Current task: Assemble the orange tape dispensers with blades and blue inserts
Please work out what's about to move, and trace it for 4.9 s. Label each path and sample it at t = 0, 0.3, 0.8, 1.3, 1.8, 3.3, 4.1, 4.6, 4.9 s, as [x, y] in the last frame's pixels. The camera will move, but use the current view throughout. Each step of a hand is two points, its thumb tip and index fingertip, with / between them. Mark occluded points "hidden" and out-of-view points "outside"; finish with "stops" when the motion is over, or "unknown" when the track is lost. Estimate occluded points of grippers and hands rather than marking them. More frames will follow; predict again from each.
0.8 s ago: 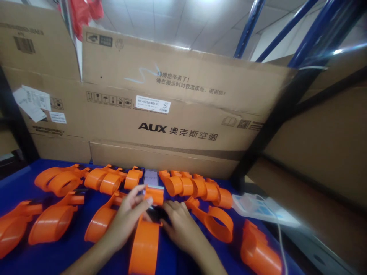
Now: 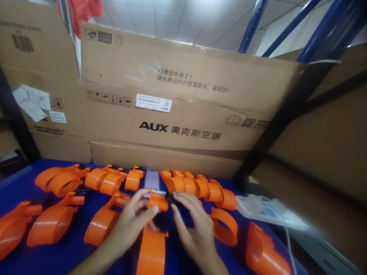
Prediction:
orange tape dispenser: [152, 244] [155, 250] [149, 248] [147, 250] [146, 250] [148, 248] [147, 249] [147, 253] [148, 254]
black blade holder clip: [171, 198] [161, 201] [156, 199] [155, 199] [154, 198] [153, 197] [153, 198] hidden hidden
blue plastic insert: hidden hidden hidden hidden hidden [163, 205] [163, 209] [167, 214] [162, 209]
left hand: [157, 205]/[153, 189] [161, 212]/[158, 195] [159, 208]/[156, 193] [158, 208]/[154, 194] [156, 204]/[154, 194] [156, 202]/[154, 195] [157, 203]/[156, 193] [167, 225]/[164, 195] [163, 212]/[165, 198]
right hand: [175, 207]/[172, 196] [169, 213]/[162, 203] [182, 203]/[174, 197] [177, 221]/[172, 220] [174, 222]/[171, 217] [169, 211]/[166, 206] [170, 214]/[167, 212] [172, 208]/[167, 196] [165, 207]/[168, 205]

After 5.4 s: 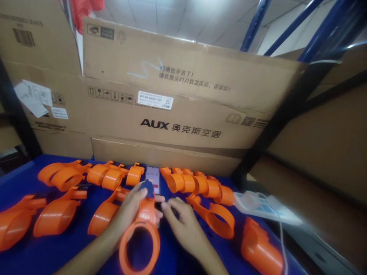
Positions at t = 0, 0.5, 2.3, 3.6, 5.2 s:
orange tape dispenser: [142, 237] [139, 231] [153, 226] [148, 191] [160, 200]
blue plastic insert: [147, 189] [139, 183] [146, 186] hidden hidden
blue plastic side plate: hidden hidden [175, 187] [169, 203] [182, 188]
left hand: [149, 187]/[152, 181] [141, 179]/[149, 179] [143, 186]/[147, 178] [153, 200]/[149, 176] [158, 216]/[156, 185]
right hand: [164, 203]/[166, 216] [157, 232]/[162, 242] [180, 197]/[180, 183] [167, 213]/[171, 187] unknown

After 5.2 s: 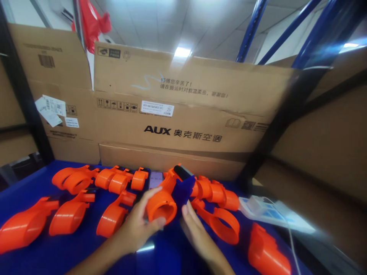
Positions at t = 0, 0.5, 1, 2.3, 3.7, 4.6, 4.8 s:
orange tape dispenser: [163, 202] [74, 210] hidden [80, 233] stops
orange tape dispenser: [114, 216] [114, 216] [114, 216] [156, 225] [139, 210] [145, 216] [149, 227]
black blade holder clip: [182, 172] [105, 178] hidden [106, 203] stops
metal blade: hidden hidden hidden hidden hidden [164, 207] [172, 198]
left hand: [161, 217]/[159, 189] [74, 221]/[78, 195] unknown

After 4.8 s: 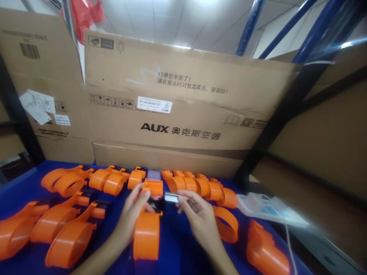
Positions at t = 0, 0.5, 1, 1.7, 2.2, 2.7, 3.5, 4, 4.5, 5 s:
orange tape dispenser: [147, 229] [150, 237] [150, 238] [148, 236] [146, 238] [151, 243] [150, 241] [143, 229] [153, 235] [158, 242]
metal blade: [171, 198] [176, 191] [177, 191] [175, 192] [176, 193] [170, 196] [161, 188] [151, 179] [156, 185] [160, 190]
left hand: [150, 189]/[151, 189] [155, 193]/[154, 187] [155, 193]/[156, 188] [154, 192]/[156, 190] [154, 192]/[159, 193] [161, 201]/[162, 192] [156, 197]/[158, 188] [146, 186]/[146, 183] [155, 194]/[154, 186] [164, 204]/[163, 190]
right hand: [179, 197]/[179, 192] [183, 194]/[183, 190] [183, 194]/[184, 191] [181, 197]/[181, 194] [183, 197]/[181, 193] [177, 200]/[175, 196] [174, 204]/[168, 194] [162, 222]/[162, 217] [177, 199]/[179, 194] [176, 202]/[176, 195]

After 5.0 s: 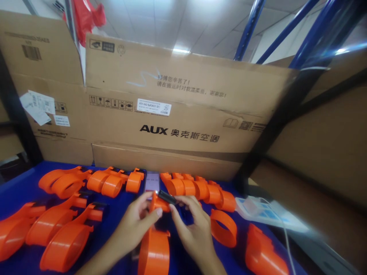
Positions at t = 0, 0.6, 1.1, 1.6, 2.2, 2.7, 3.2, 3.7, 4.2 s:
black blade holder clip: [167, 198] [163, 202] [162, 202] [162, 204] [156, 198] [152, 195] stops
blue plastic insert: hidden hidden hidden hidden hidden [178, 206] [177, 210] [171, 201] [163, 203]
left hand: [162, 207]/[161, 193] [161, 210]/[161, 195] [160, 206]/[161, 197] [161, 207]/[162, 197] [158, 205]/[157, 195] [155, 200]/[155, 195] [155, 200]/[154, 194] [157, 202]/[157, 197] [157, 201]/[158, 198]
right hand: [174, 205]/[174, 198] [171, 208]/[169, 203] [171, 207]/[169, 202] [170, 210]/[168, 204] [179, 204]/[174, 194] [177, 211]/[177, 206] [175, 208]/[172, 206] [171, 205]/[169, 186] [168, 211]/[165, 189]

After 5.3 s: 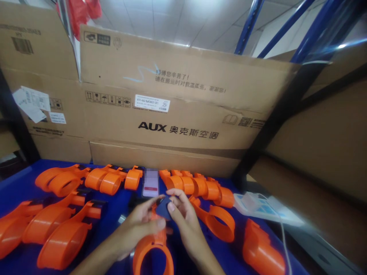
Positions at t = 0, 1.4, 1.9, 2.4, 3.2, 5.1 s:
orange tape dispenser: [153, 249] [153, 243] [154, 231] [157, 228] [143, 199] [106, 208]
blue plastic insert: [165, 209] [153, 197] [146, 191] [146, 190] hidden hidden
blue plastic side plate: hidden [181, 209] [162, 199] [158, 198] [161, 213] hidden
left hand: [168, 217]/[171, 195] [157, 198]/[160, 192] [149, 191]/[153, 184] [150, 192]/[151, 181] [155, 201]/[148, 187] [111, 208]/[109, 200]
right hand: [169, 202]/[168, 193] [172, 200]/[175, 205] [166, 203]/[163, 192] [163, 206]/[162, 195] [158, 223]/[162, 195] unknown

